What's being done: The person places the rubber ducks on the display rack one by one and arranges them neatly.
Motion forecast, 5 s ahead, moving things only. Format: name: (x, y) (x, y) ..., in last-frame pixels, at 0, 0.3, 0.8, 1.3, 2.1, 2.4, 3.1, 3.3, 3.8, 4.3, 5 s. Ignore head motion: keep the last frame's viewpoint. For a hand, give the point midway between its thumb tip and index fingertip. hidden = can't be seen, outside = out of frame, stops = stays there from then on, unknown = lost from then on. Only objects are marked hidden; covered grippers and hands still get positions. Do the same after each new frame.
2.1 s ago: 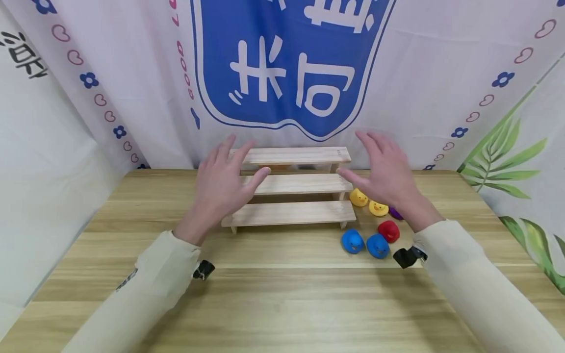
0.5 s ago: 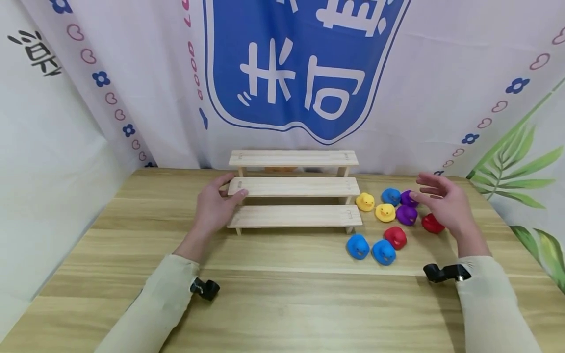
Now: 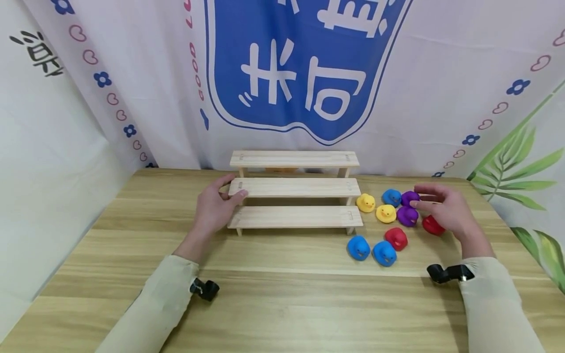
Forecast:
purple rubber duck: (410, 198) (410, 198) (411, 198) (411, 198) (412, 188) (410, 183) (402, 175) (396, 174) (384, 170) (373, 165) (351, 156)
right hand: (404, 192) (404, 195) (404, 196) (404, 196) (403, 184) (400, 179) (392, 170) (387, 170) (375, 167) (363, 162) (339, 155)

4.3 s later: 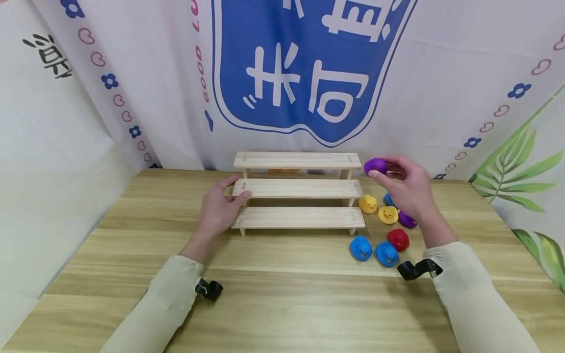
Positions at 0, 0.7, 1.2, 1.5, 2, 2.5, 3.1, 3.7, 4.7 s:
purple rubber duck: (375, 167) (354, 158) (332, 155) (317, 153) (294, 155) (278, 156) (271, 156) (265, 155) (264, 156)
right hand: (365, 164) (342, 157) (321, 154) (307, 152) (284, 154) (267, 154) (260, 155) (255, 154) (257, 151)

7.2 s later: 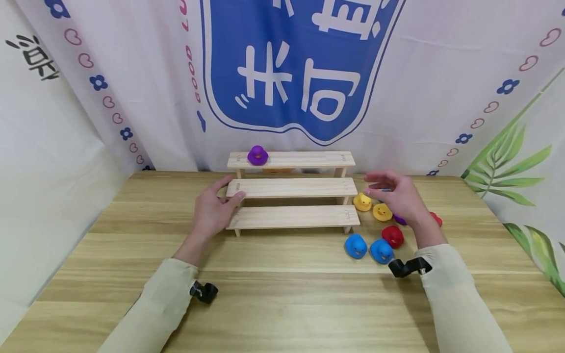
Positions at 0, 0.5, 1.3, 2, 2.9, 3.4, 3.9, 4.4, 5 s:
yellow rubber duck: (363, 202) (363, 202) (362, 201) (364, 199) (369, 178) (365, 172) (356, 165) (339, 157) (320, 154)
right hand: (357, 182) (357, 193) (354, 199) (355, 196) (362, 175) (357, 168) (347, 161) (329, 155) (311, 152)

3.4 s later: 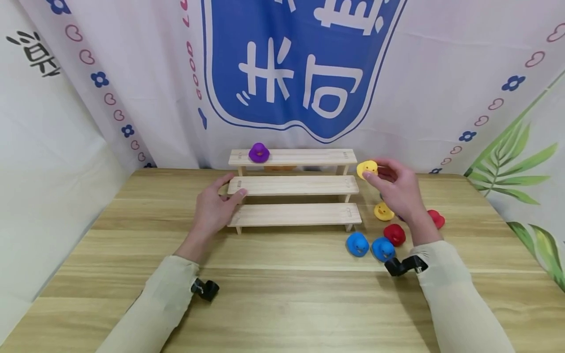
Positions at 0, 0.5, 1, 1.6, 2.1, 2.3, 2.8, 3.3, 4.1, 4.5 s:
yellow rubber duck: (367, 170) (358, 162) (340, 154) (321, 151) (309, 151) (306, 151) (302, 152) stops
right hand: (359, 166) (349, 159) (331, 152) (312, 149) (299, 149) (296, 149) (292, 149) (289, 148) (293, 146) (306, 150)

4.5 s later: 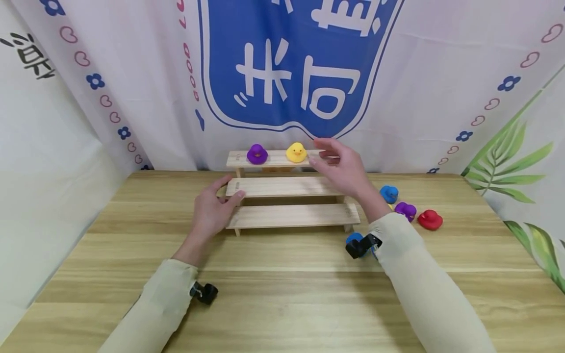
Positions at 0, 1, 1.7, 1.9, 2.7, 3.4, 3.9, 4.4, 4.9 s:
right hand: (304, 151) (347, 164) (370, 167) (377, 168) (384, 182) (381, 188) stops

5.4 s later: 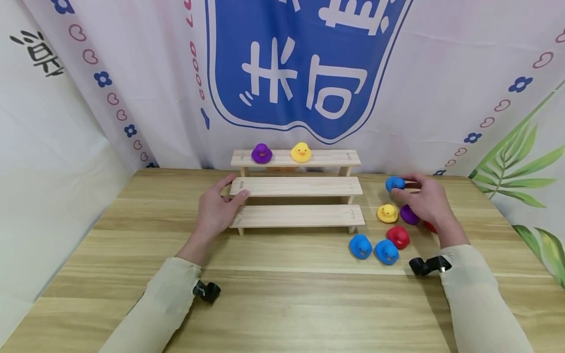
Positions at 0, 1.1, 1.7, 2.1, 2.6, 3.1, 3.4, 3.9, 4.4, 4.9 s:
blue rubber duck: (395, 184) (384, 172) (376, 169) (369, 163) (361, 155) (347, 153) (341, 153) stops
right hand: (387, 182) (378, 168) (368, 166) (361, 160) (353, 153) (338, 151) (333, 151) (330, 149) (329, 148) (336, 148)

